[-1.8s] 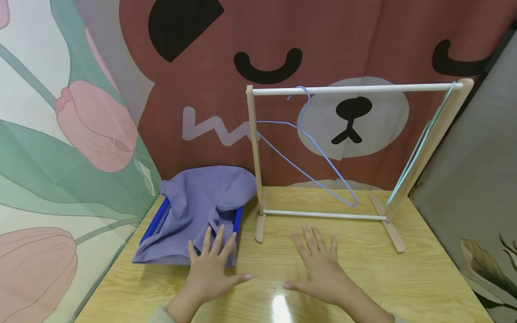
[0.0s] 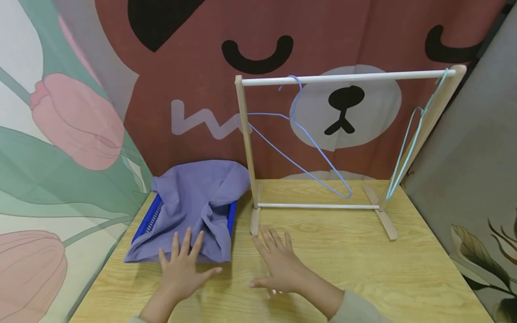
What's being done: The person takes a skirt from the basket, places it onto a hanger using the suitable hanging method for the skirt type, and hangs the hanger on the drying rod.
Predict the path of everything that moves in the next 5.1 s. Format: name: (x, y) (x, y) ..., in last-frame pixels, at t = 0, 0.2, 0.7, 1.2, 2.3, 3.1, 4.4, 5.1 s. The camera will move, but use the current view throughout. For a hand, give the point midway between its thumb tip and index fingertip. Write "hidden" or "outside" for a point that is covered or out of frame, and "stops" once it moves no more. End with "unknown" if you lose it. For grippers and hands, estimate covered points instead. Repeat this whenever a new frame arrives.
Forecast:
left hand: (213, 250) (211, 250) (198, 250) (192, 249) (181, 249) (181, 251) (181, 256) (182, 257)

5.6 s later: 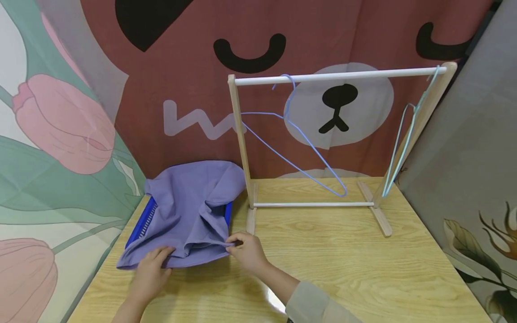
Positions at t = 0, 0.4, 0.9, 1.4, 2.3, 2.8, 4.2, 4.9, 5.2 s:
purple skirt: (187, 212) (187, 211) (187, 211) (187, 210) (188, 207) (190, 206) (195, 208) (198, 210) (199, 212)
left hand: (172, 259) (169, 257) (168, 255) (167, 247) (173, 241) (176, 240) (186, 235) (198, 235) (202, 236)
right hand: (228, 247) (229, 248) (230, 249) (231, 246) (239, 237) (244, 233) (259, 222) (271, 222) (275, 221)

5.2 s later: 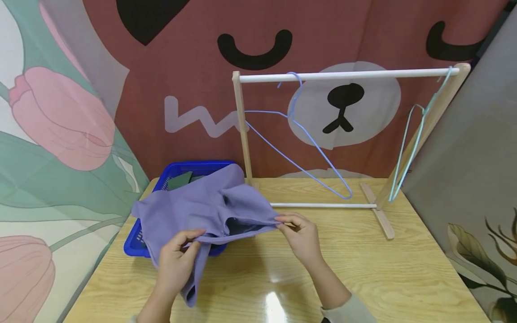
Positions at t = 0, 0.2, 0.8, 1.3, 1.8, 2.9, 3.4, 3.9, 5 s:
purple skirt: (200, 213) (202, 213) (208, 217) (212, 218) (216, 221) (222, 226) (224, 229) (224, 231) (226, 235)
left hand: (203, 237) (206, 238) (221, 237) (230, 237) (236, 238) (248, 248) (254, 258) (258, 264) (261, 280)
right hand: (278, 223) (282, 222) (293, 217) (301, 215) (309, 215) (319, 222) (316, 227) (312, 233) (313, 233)

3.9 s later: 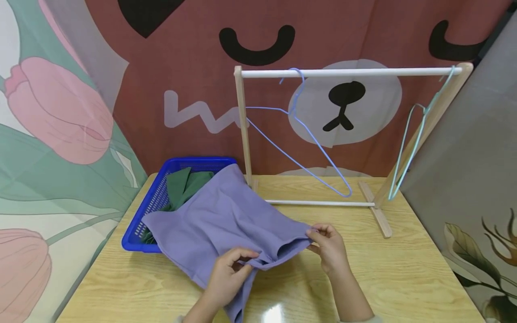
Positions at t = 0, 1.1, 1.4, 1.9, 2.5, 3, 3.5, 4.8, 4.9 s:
purple skirt: (224, 227) (225, 231) (226, 232) (228, 233) stops
left hand: (257, 261) (260, 277) (262, 273) (257, 265) (233, 252) (205, 244) (184, 238) (160, 228) (162, 227)

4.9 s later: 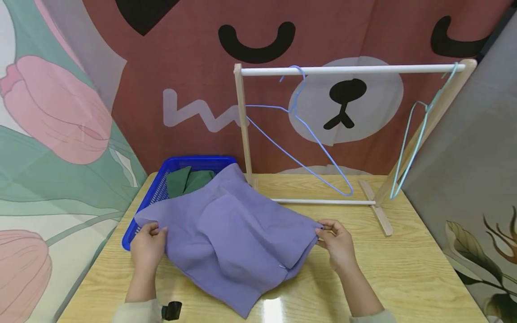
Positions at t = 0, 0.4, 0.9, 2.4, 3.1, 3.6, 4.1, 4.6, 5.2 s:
purple skirt: (231, 235) (238, 236) (248, 238) (268, 243) (274, 243) (276, 245) (277, 246) stops
left hand: (162, 227) (173, 223) (188, 230) (194, 240) (207, 256) (215, 272) (207, 259) (209, 247) (217, 252)
right hand: (319, 228) (324, 224) (336, 218) (360, 218) (362, 217) (361, 218) (362, 217) (359, 221) (356, 232)

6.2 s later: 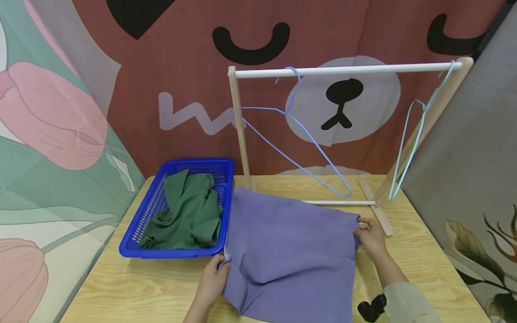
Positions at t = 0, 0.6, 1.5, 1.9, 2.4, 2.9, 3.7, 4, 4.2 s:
left hand: (231, 265) (219, 274) (219, 278) (221, 270) (223, 269) (256, 286) (289, 297) (299, 300) (305, 303)
right hand: (361, 227) (354, 246) (352, 238) (354, 251) (359, 251) (364, 248) (406, 194) (406, 181) (406, 175)

